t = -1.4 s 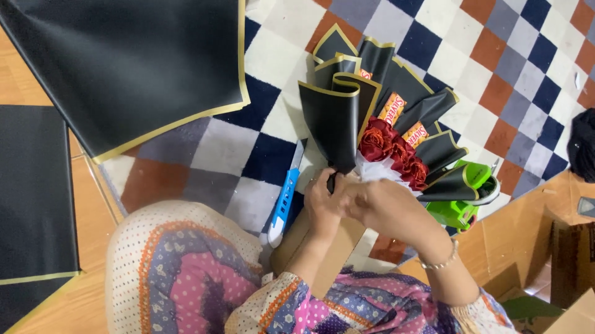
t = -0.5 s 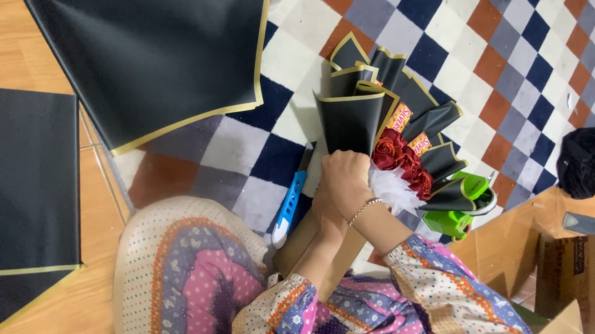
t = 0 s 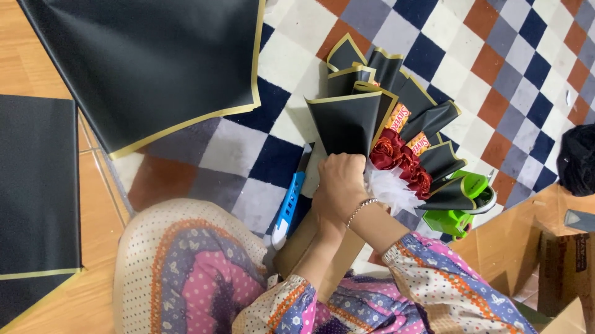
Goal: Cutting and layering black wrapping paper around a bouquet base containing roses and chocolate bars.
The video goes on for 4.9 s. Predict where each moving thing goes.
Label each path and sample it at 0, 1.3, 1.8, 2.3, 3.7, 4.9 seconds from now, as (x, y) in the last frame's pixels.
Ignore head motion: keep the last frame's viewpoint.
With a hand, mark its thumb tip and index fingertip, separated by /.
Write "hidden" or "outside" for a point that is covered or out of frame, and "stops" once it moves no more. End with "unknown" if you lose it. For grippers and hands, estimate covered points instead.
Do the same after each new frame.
rose and chocolate bouquet in black wrapping: (381, 161) (382, 165) (383, 166) (381, 165) (382, 176) (364, 181)
left hand: (348, 178)/(333, 168) (348, 185)/(314, 168) (354, 184)/(335, 175) (351, 179)/(347, 181) (340, 188)/(340, 181) (359, 213)/(330, 213)
right hand: (333, 181)/(329, 183) (347, 170)/(345, 171) (342, 173)/(337, 175) (357, 195)/(359, 192) (377, 211)/(391, 221) (365, 214)/(361, 207)

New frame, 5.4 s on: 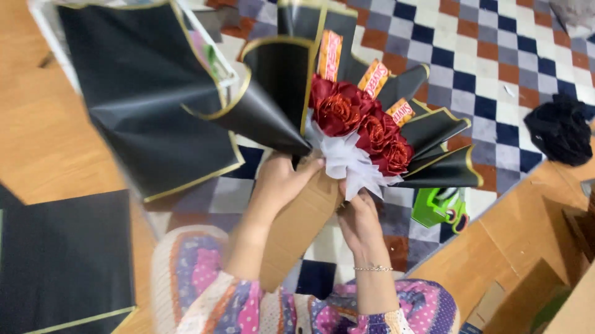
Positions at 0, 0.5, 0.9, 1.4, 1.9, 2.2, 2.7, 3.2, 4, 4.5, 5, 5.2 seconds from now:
rose and chocolate bouquet in black wrapping: (339, 139) (249, 195) (222, 201) (259, 209) (269, 194) (267, 184) (268, 171) (264, 170) (271, 167) (271, 171) (272, 171) (279, 171)
left hand: (325, 162)/(302, 158) (241, 237)/(224, 228) (230, 224)/(206, 204) (261, 232)/(232, 192) (263, 226)/(240, 183) (261, 226)/(238, 185) (261, 221)/(230, 187) (241, 213)/(224, 184) (250, 206)/(232, 180) (251, 208)/(236, 182) stops
right hand: (342, 184)/(341, 178) (262, 252)/(257, 230) (272, 277)/(275, 259) (247, 257)/(274, 207) (295, 224)/(276, 194) (345, 204)/(344, 131) (375, 178)/(380, 184) (375, 170)/(374, 173) (380, 170)/(381, 173) (298, 207)/(289, 171) (302, 159)/(305, 159) (389, 104)/(388, 102)

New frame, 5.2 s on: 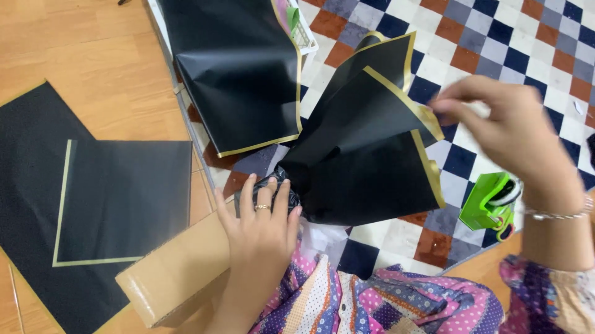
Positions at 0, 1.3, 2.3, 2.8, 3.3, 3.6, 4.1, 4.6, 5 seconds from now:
rose and chocolate bouquet in black wrapping: (327, 172) (341, 182) (291, 176) (309, 179) (330, 182) (345, 185) (343, 182) (319, 177) (317, 175)
left hand: (299, 209)/(286, 183) (308, 214)/(298, 187) (255, 212)/(252, 193) unknown
right hand: (442, 109)/(440, 108) (396, 127)/(397, 135) (517, 250)/(520, 244) (511, 222)/(520, 225) (489, 245)/(487, 246) (461, 264)/(465, 269) (378, 259)/(345, 220) (323, 203)/(297, 181) (320, 196)/(297, 177)

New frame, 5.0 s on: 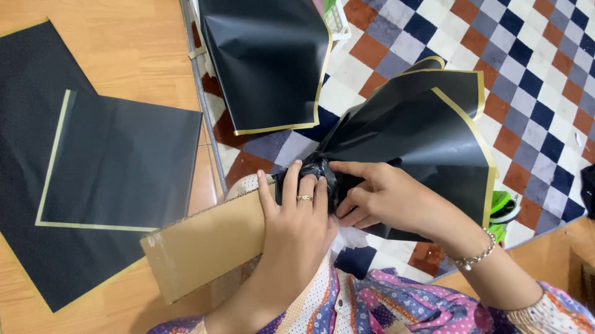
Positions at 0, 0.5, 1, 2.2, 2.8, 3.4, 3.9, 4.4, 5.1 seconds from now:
rose and chocolate bouquet in black wrapping: (358, 172) (356, 170) (356, 171) (360, 184) (362, 182) (361, 181) (362, 181) (369, 186) (370, 200)
left hand: (331, 218)/(324, 181) (331, 219)/(325, 179) (337, 222)/(335, 185) (331, 213)/(328, 179) (329, 208)/(329, 177) (329, 207)/(329, 175) (325, 208)/(328, 176) (331, 216)/(331, 182) (331, 230)/(330, 195)
right hand: (361, 196)/(330, 170) (360, 192)/(330, 174) (362, 197)/(328, 170) (332, 241)/(333, 226) (342, 227)/(327, 219) (348, 233)/(340, 236) (333, 221)/(322, 227) (329, 296)/(327, 307) (337, 167)/(340, 167)

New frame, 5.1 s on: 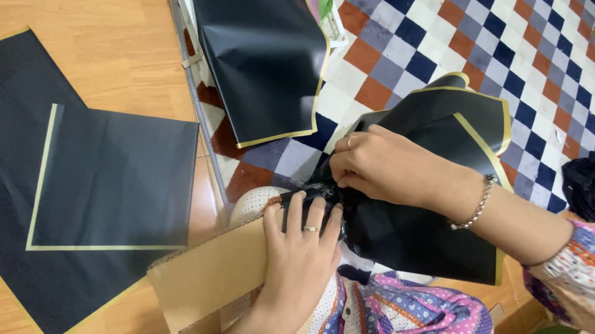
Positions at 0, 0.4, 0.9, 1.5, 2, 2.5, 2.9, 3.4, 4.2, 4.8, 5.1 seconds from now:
rose and chocolate bouquet in black wrapping: (377, 213) (374, 213) (376, 216) (377, 214) (375, 213) (385, 215) (384, 220) (384, 230) (434, 188) (425, 171) (420, 169)
left hand: (337, 244)/(336, 209) (338, 244)/(336, 213) (339, 246)/(335, 215) (341, 252)/(336, 211) (342, 252)/(340, 210) (357, 253)/(349, 211) (359, 261)/(352, 218) (349, 280)/(349, 221) (413, 241)/(388, 200) (416, 189)/(408, 181) (411, 189)/(399, 175)
right hand: (343, 181)/(346, 181) (335, 182)/(343, 184) (331, 176)/(337, 180) (324, 182)/(304, 163) (528, 166)/(519, 161) (500, 265)/(514, 234) (504, 251)/(517, 214) (583, 282)/(586, 252) (475, 307)/(467, 297) (414, 221)/(411, 214) (417, 214)/(410, 207)

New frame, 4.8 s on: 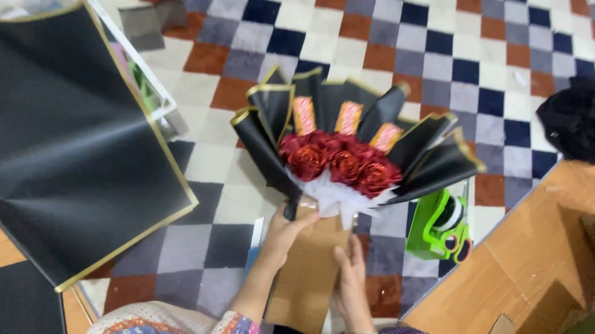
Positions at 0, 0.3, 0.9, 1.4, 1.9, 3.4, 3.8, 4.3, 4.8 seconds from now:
rose and chocolate bouquet in black wrapping: (335, 176) (326, 178) (313, 167) (312, 160) stops
small black wrapping sheet with gold border: (23, 302) (23, 302) (23, 302) (48, 270) (15, 300) outside (288, 264) (326, 260) (310, 266)
left hand: (314, 217)/(308, 204) (310, 217)/(297, 199) (269, 292)/(255, 262) outside outside outside outside (265, 284)/(244, 271) (271, 333)/(261, 302)
right hand: (337, 252)/(345, 232) (333, 246)/(335, 229) (323, 258)/(341, 241) (236, 284)/(244, 253) (196, 316)/(206, 281) outside outside/(344, 328) (365, 331)/(384, 301) outside/(354, 288)

